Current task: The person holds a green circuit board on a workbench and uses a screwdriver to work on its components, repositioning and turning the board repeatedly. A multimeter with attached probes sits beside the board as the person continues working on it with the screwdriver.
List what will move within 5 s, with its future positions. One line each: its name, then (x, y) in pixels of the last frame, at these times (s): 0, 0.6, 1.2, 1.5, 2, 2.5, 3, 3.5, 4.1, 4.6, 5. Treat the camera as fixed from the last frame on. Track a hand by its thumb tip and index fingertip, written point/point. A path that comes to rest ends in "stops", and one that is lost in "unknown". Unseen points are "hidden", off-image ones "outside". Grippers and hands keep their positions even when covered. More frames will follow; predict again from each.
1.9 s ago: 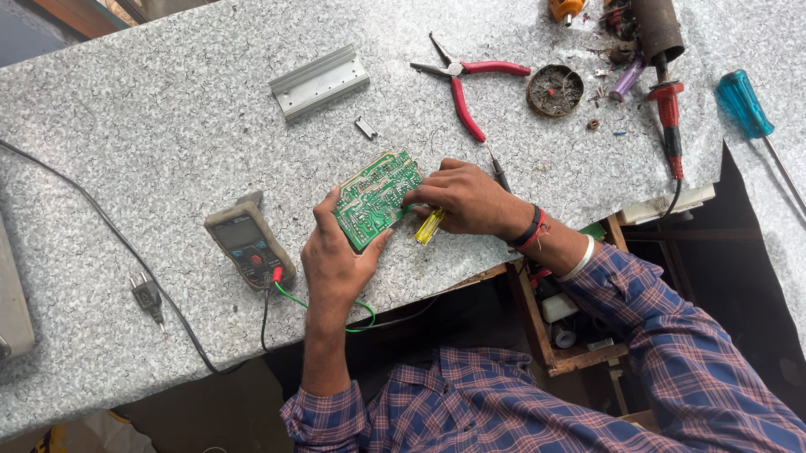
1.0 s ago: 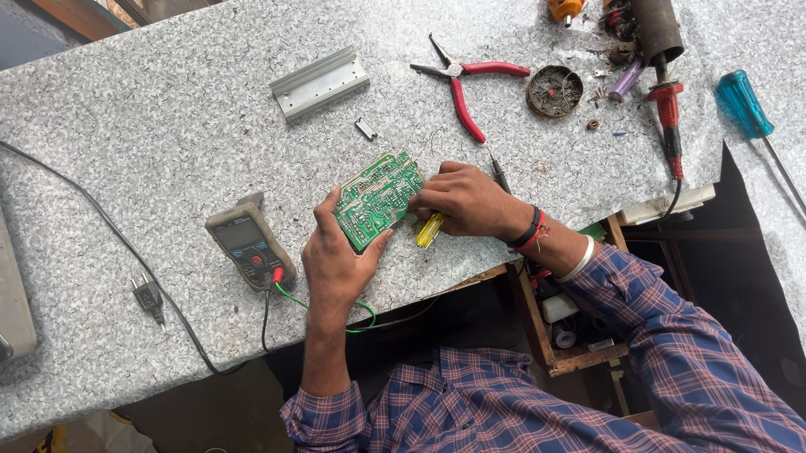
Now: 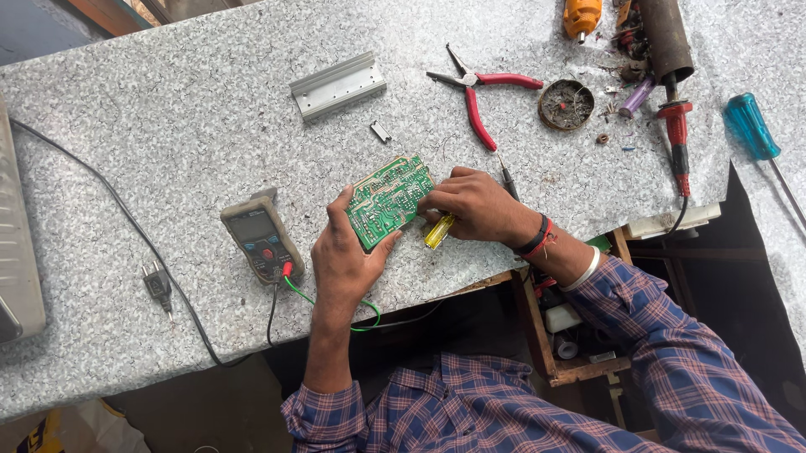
green circuit board: (390, 201) (372, 182) (373, 182) (376, 180) (378, 186) (372, 207) (374, 214) (384, 218) stops
yellow-handled screwdriver: (440, 230) (450, 228) (453, 227) (456, 226) (456, 228) (427, 239) (423, 245) (435, 219) (425, 214) stops
left hand: (401, 235)/(350, 189) (363, 216)/(305, 180) (368, 220)/(322, 188) (380, 221)/(318, 180) (377, 223)/(321, 183) (357, 231)/(323, 222) (352, 224)/(324, 240) (349, 222)/(330, 236) (343, 220)/(330, 229) (356, 222)/(333, 241) (349, 219)/(335, 235)
right hand: (434, 224)/(423, 212) (425, 223)/(418, 203) (428, 223)/(417, 202) (426, 224)/(420, 202) (425, 227)/(423, 206) (412, 237)/(436, 223) (408, 245)/(428, 230) (417, 211)/(415, 187) (413, 204)/(429, 199) stops

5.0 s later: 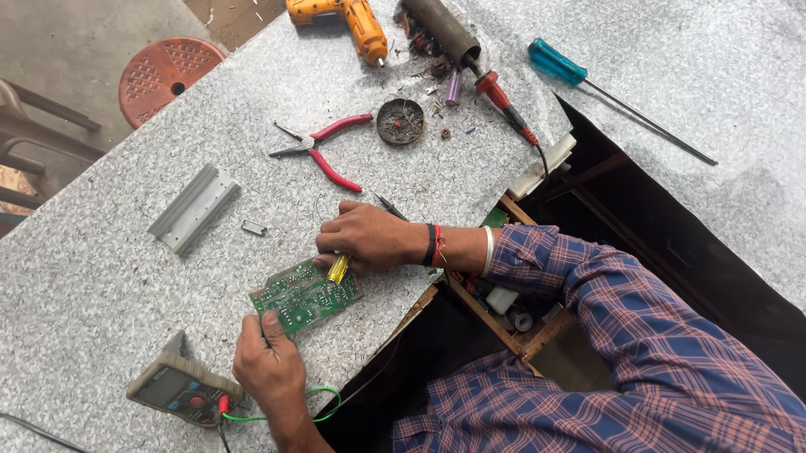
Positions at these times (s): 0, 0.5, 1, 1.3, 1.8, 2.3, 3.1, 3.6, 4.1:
yellow-handled screwdriver: (339, 267) (343, 263) (347, 252) (348, 253) (347, 263) (344, 268) (342, 272) stops
left hand: (271, 311)/(269, 332) (283, 304)/(271, 322) (277, 297)/(274, 313) (282, 297)/(275, 308) (281, 299)/(279, 320) (283, 302)/(280, 314) (280, 305)/(279, 319) (276, 309)/(277, 324) (276, 310)/(276, 328)

